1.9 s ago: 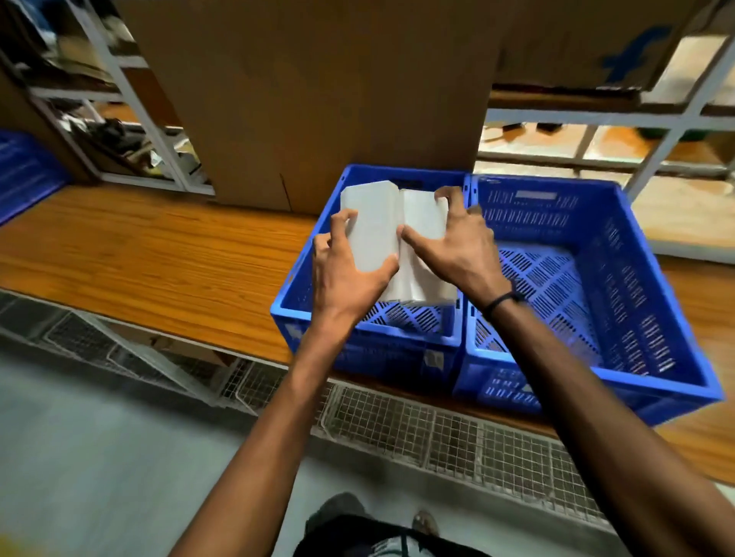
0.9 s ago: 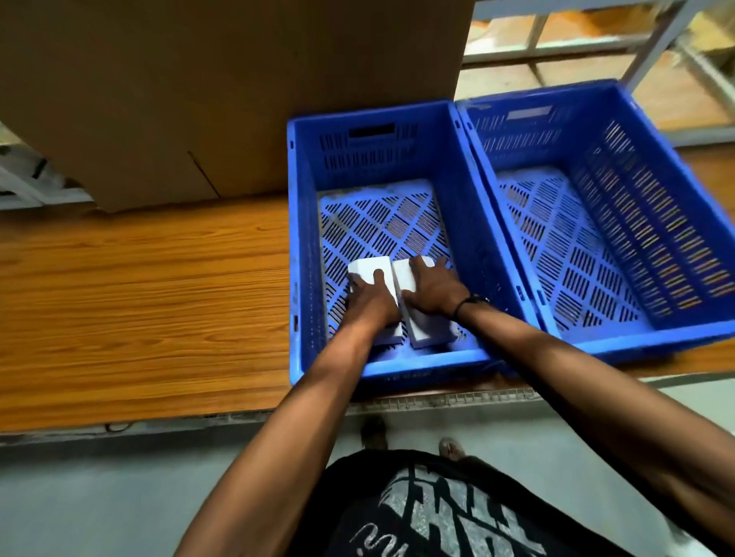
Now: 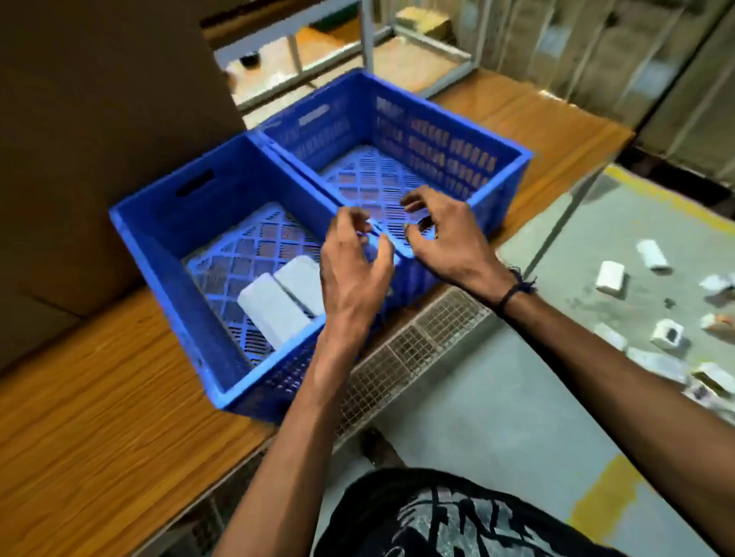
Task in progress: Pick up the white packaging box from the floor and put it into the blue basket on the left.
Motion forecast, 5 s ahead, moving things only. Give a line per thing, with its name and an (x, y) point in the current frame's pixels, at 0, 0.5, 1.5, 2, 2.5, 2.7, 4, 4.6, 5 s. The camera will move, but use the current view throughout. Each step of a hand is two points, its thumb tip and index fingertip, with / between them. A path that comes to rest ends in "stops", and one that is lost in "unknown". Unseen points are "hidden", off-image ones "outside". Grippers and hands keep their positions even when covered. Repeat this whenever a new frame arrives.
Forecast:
left hand: (381, 236)/(367, 221) outside outside outside outside outside outside outside outside
right hand: (405, 226)/(402, 209) outside outside outside outside outside outside outside outside

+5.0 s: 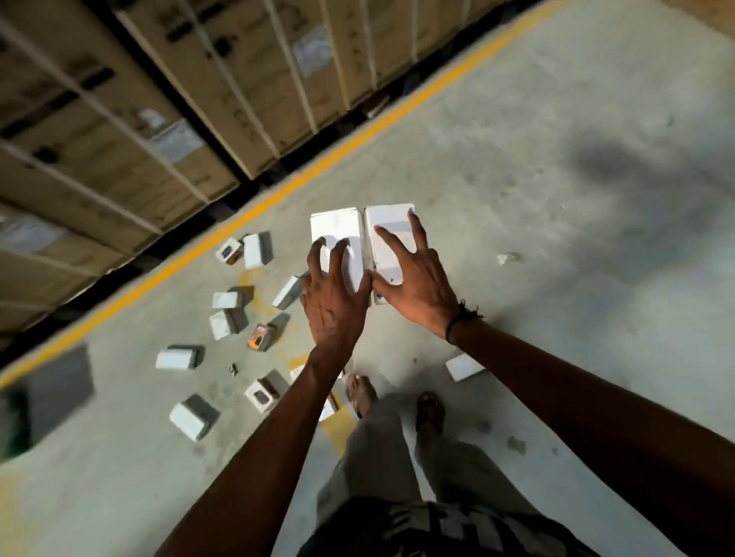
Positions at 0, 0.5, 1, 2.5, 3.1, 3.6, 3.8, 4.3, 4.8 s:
white packaging box: (338, 253) outside hidden hidden hidden hidden hidden hidden hidden
white packaging box: (392, 250) (106, 556) hidden hidden hidden hidden hidden hidden hidden
left hand: (369, 271)/(346, 242) outside unknown
right hand: (371, 275)/(379, 228) outside/(69, 532) unknown

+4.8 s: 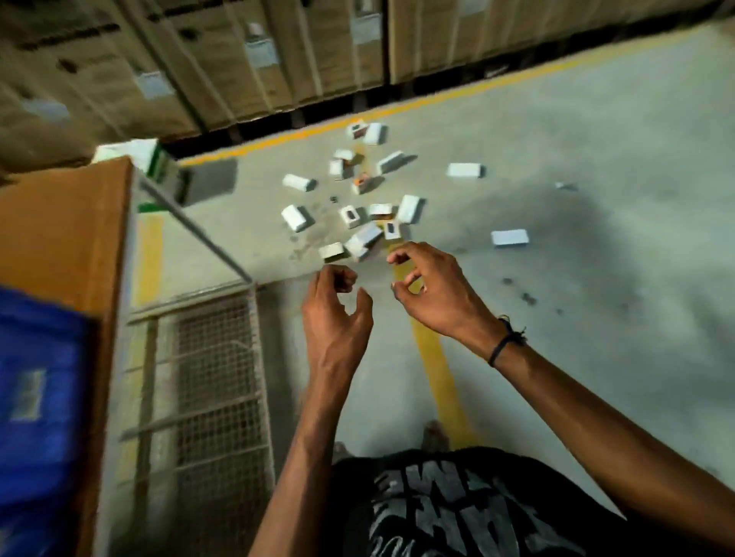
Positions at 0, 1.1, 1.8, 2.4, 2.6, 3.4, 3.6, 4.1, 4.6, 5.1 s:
white packaging box: (408, 208) (408, 208) (408, 208) (408, 206) (408, 206) (459, 191) (464, 165) (459, 82) (385, 106) (262, 233)
white packaging box: (510, 238) (510, 238) (510, 238) (511, 234) (511, 234) (478, 192) (487, 161) (488, 66) (405, 69) (263, 172)
left hand: (362, 293)/(354, 281) (474, 138)/(468, 129) (450, 163)/(438, 158) (423, 206)/(413, 201) (423, 209)/(414, 201) (468, 192)/(462, 182) (476, 164)/(468, 153) (476, 77)/(457, 67) (404, 90)/(372, 90) (288, 203)/(248, 212)
right hand: (393, 287)/(389, 264) (503, 158)/(514, 147) (495, 181)/(514, 180) (495, 229)/(511, 232) (494, 231)/(509, 231) (467, 196)/(480, 189) (476, 165)/(490, 158) (477, 79)/(488, 63) (409, 90)/(402, 66) (296, 192)/(257, 167)

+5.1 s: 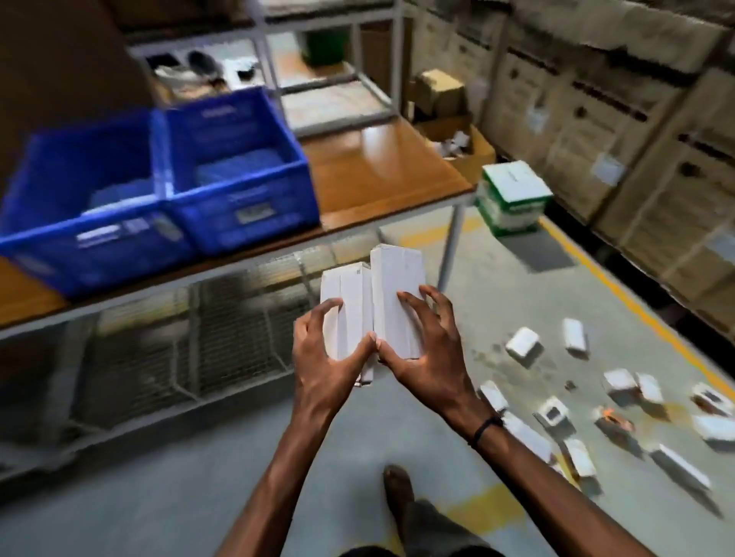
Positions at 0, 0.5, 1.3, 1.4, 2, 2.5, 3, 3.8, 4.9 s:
white packaging box: (348, 319) (158, 269) (40, 171) (52, 174) (97, 222) (94, 219) (94, 219) hidden hidden
white packaging box: (400, 302) (202, 234) (72, 149) (83, 155) (118, 195) (122, 197) (122, 197) hidden hidden
left hand: (373, 336)/(345, 302) (186, 268)/(135, 251) (44, 170)/(9, 148) (54, 169)/(23, 150) (102, 207)/(80, 199) (83, 187)/(79, 176) (138, 197)/(138, 189) (344, 450)/(350, 440) (577, 353)/(582, 341)
right hand: (378, 341)/(402, 294) (202, 275)/(200, 235) (54, 176)/(67, 152) (61, 175)/(77, 154) (98, 210)/(109, 193) (96, 178)/(105, 170) (167, 207)/(174, 194) (363, 522)/(388, 520) (616, 402)/(633, 399)

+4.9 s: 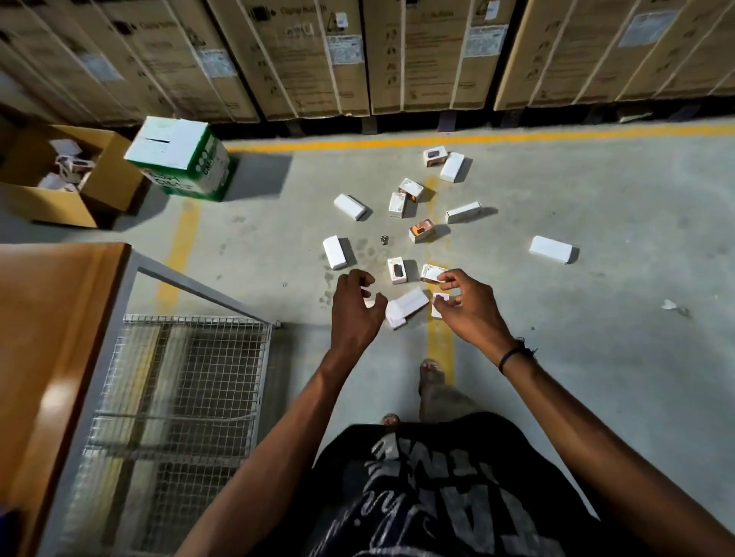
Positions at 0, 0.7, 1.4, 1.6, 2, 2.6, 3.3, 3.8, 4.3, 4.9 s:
white packaging box: (334, 251) (334, 251) (334, 251) (335, 250) (344, 258) (352, 228) (257, 175) (93, 284) outside outside
white packaging box: (410, 302) (410, 302) (412, 300) (415, 305) (411, 303) (376, 238) (304, 174) (150, 243) outside outside
left hand: (380, 299)/(371, 286) (333, 224)/(322, 224) (349, 261)/(332, 257) (349, 260)/(331, 255) (352, 266)/(337, 261) (356, 234)/(348, 223) (267, 183)/(238, 168) (125, 285)/(47, 296) outside unknown
right hand: (435, 301)/(438, 284) (383, 252)/(399, 246) (394, 294)/(413, 293) (395, 301)/(412, 298) (394, 299)/(409, 295) (363, 231)/(375, 226) (294, 183)/(296, 154) (147, 269)/(119, 227) outside outside

